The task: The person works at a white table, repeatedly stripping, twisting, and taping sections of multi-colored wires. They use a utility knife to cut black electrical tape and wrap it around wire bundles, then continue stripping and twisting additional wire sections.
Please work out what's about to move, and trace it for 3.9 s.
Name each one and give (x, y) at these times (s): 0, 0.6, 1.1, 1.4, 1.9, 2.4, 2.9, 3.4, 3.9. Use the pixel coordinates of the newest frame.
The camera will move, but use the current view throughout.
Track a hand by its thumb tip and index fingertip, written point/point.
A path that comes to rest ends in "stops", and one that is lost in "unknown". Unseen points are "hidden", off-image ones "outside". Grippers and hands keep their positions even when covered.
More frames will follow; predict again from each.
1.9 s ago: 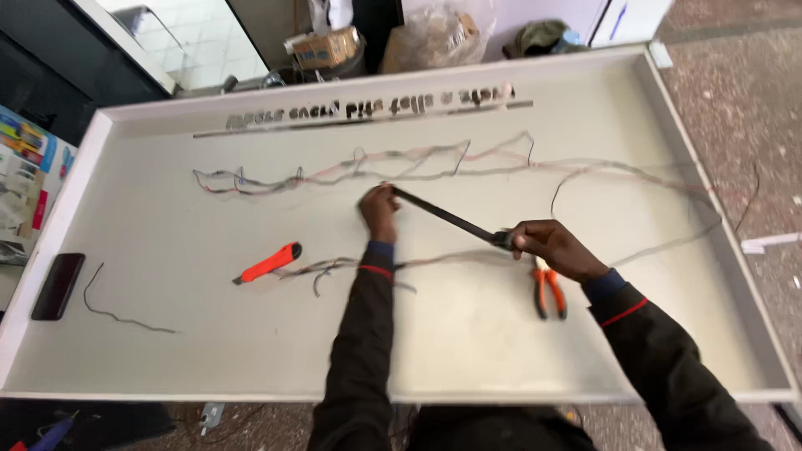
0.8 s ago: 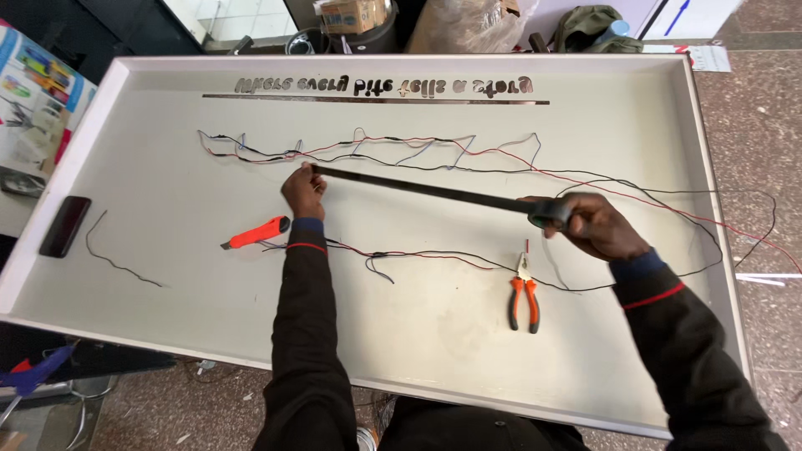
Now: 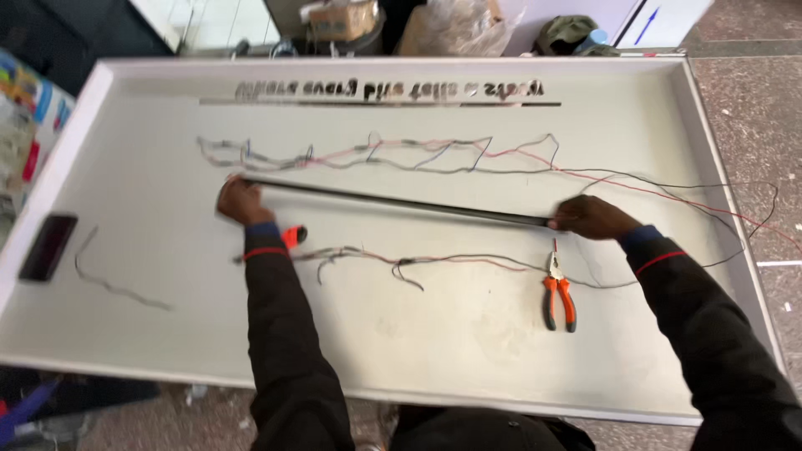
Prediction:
black electrical tape roll: (564, 219) (598, 199) (594, 199) (591, 198) (591, 197) (586, 202) (587, 198) (567, 193) (573, 191)
left hand: (238, 173)/(241, 175) (309, 187)/(309, 193) (316, 194)/(262, 187) (355, 206)/(338, 193) (425, 219)/(388, 194) (581, 237)/(549, 199) (507, 230)/(484, 196) (363, 205)/(329, 190) (342, 196)/(317, 185)
right hand: (554, 226)/(555, 219) (576, 200)/(595, 206) (567, 202)/(593, 208) (566, 202)/(589, 207) (567, 200)/(587, 207) (566, 203)/(585, 207) (570, 210)/(584, 186) (543, 219)/(558, 190) (535, 255)/(542, 239)

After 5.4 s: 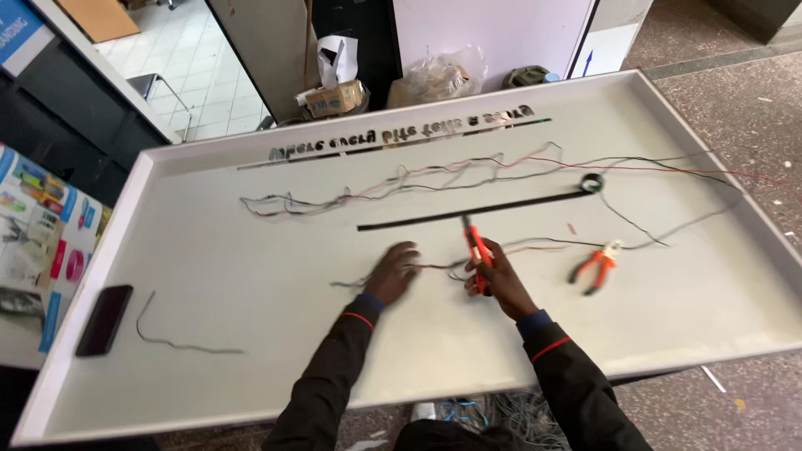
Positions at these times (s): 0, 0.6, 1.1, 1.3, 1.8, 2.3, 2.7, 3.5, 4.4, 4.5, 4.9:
orange utility knife: (477, 249) (406, 225) (404, 220) (408, 226) (460, 237) (529, 214) (576, 194) (592, 192) (551, 202) (549, 189) (545, 135)
left hand: (419, 267)/(420, 266) (339, 216)/(341, 211) (341, 215)/(344, 212) (341, 214)/(344, 210) (439, 191)/(445, 170) (490, 187)/(490, 156) (524, 165)/(526, 134) (524, 213)/(524, 201) (317, 220)/(314, 214) stops
right hand: (476, 259)/(477, 241) (405, 239)/(400, 214) (406, 238)/(401, 215) (412, 247)/(403, 220) (455, 250)/(461, 225) (525, 227)/(531, 206) (573, 206)/(575, 184) (583, 201)/(595, 187) (562, 225)/(572, 216) (564, 213)/(573, 205) (563, 156)/(575, 149)

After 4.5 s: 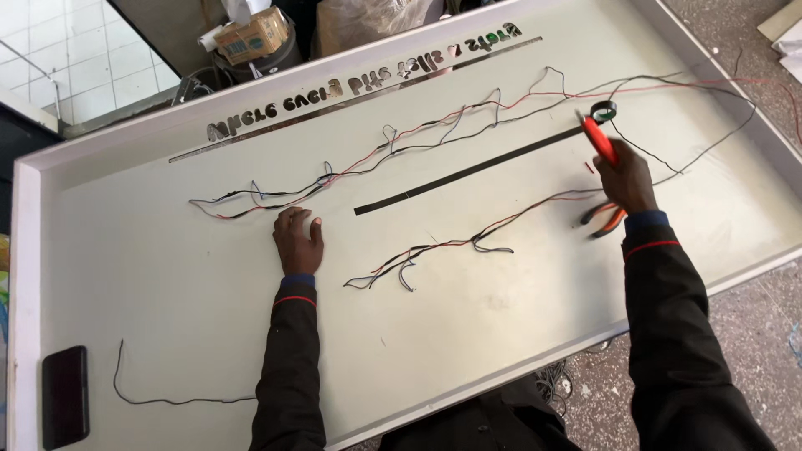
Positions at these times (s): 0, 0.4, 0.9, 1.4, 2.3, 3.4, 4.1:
orange utility knife: (599, 140) (642, 86) (471, 180) (453, 197) (473, 185) (483, 192) (526, 167)
left hand: (316, 221)/(310, 213) (315, 218)/(310, 213) (328, 212)/(316, 212) (336, 213)/(321, 211) (330, 214)/(320, 210) stops
right hand: (598, 159)/(602, 148) (628, 102)/(639, 90) (470, 199)/(473, 167) (461, 214)/(450, 187) (483, 205)/(471, 179) (490, 211)/(483, 194) (533, 185)/(527, 162)

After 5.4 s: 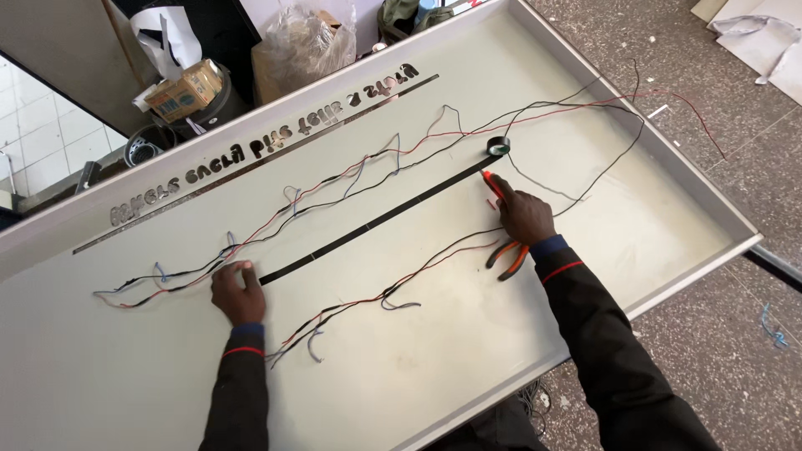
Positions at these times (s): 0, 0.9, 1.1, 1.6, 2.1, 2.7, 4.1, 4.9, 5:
orange utility knife: (494, 187) (494, 191) (499, 192) (357, 250) (272, 306) (270, 303) (309, 291) (568, 200) (577, 207)
short piece of black tape: (287, 268) (287, 268) (287, 268) (287, 268) (287, 268) (287, 268) (292, 263) (425, 230) (448, 229)
left hand: (245, 263)/(244, 266) (251, 258)/(250, 265) (241, 268)/(249, 270) (261, 278)/(263, 272) (262, 279)/(267, 276) (262, 280)/(272, 276) (271, 263)/(274, 262) (414, 209)/(421, 213) (441, 206)/(446, 211)
right hand: (501, 203)/(494, 179) (507, 215)/(495, 190) (513, 221)/(507, 209) (376, 265)/(367, 245) (295, 315)/(283, 292) (289, 314)/(283, 289) (315, 298)/(314, 272) (565, 214)/(587, 191) (547, 196)/(565, 173)

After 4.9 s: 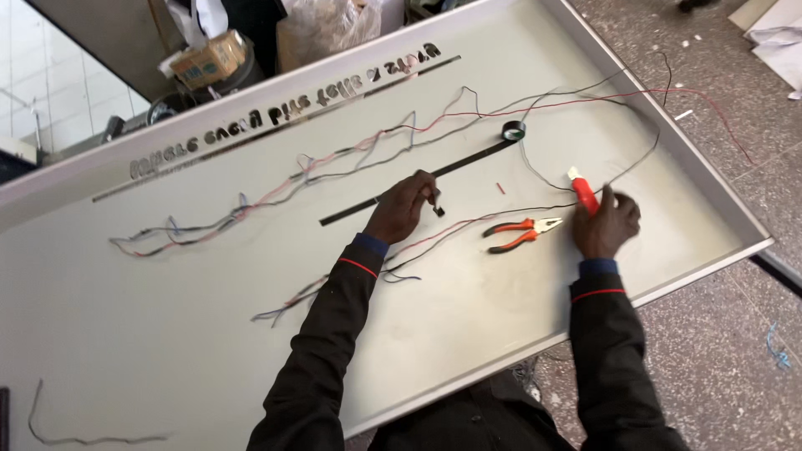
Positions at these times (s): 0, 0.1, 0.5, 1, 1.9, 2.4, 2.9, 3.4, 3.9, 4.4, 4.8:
orange utility knife: (584, 194) (592, 201) (596, 209) stops
short piece of black tape: (437, 208) (461, 209) (498, 200) (486, 197) (437, 187) (379, 180) (359, 170) (360, 169) (361, 174) (365, 182) (366, 182)
left hand: (429, 187)/(435, 192) (455, 186)/(460, 191) (492, 181)/(493, 181) (478, 183)/(480, 186) (359, 182)/(358, 177) (353, 165)/(357, 166) (347, 166)/(347, 159) (349, 166)/(356, 160) stops
right hand: (579, 209)/(604, 188) (563, 189)/(583, 166) (498, 182)/(481, 187) (486, 192)/(480, 194) (434, 192)/(426, 194) (378, 180)/(377, 184) (358, 172)/(358, 170) (360, 171)/(361, 169) (364, 188)/(370, 188) (378, 162)/(367, 151) (373, 168)/(356, 166)

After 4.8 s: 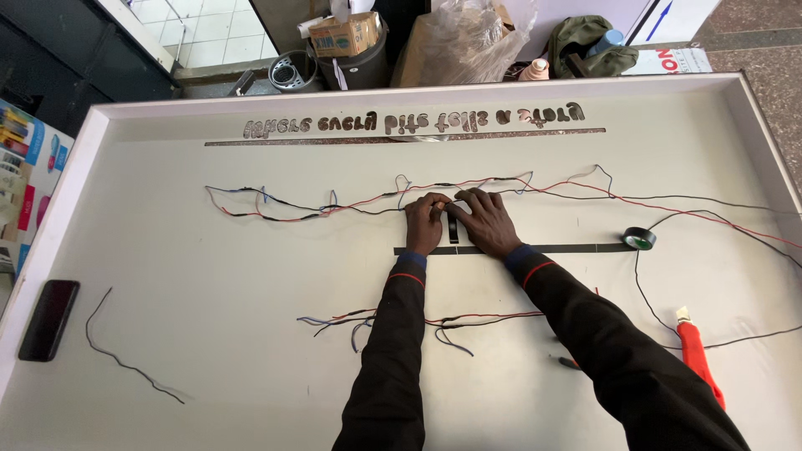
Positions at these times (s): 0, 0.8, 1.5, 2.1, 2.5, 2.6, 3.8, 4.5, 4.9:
short piece of black tape: (452, 224) (449, 195) (455, 195) (453, 211) (456, 207) (457, 205) (463, 206) (459, 199) (456, 191)
left hand: (439, 199)/(448, 200) (439, 203)/(443, 204) (446, 209)/(449, 204) (449, 196)/(456, 199) (446, 207)/(455, 209) (447, 213)/(454, 214) (459, 209)/(459, 211) (452, 204)/(459, 206) (452, 209)/(452, 203)
right hand: (465, 213)/(449, 205) (462, 187)/(453, 186) (453, 188)/(454, 179) (467, 203)/(456, 184) (460, 210)/(455, 208) (460, 192)/(459, 193) (476, 208)/(461, 179) (464, 193)/(457, 189) (460, 188)/(456, 189)

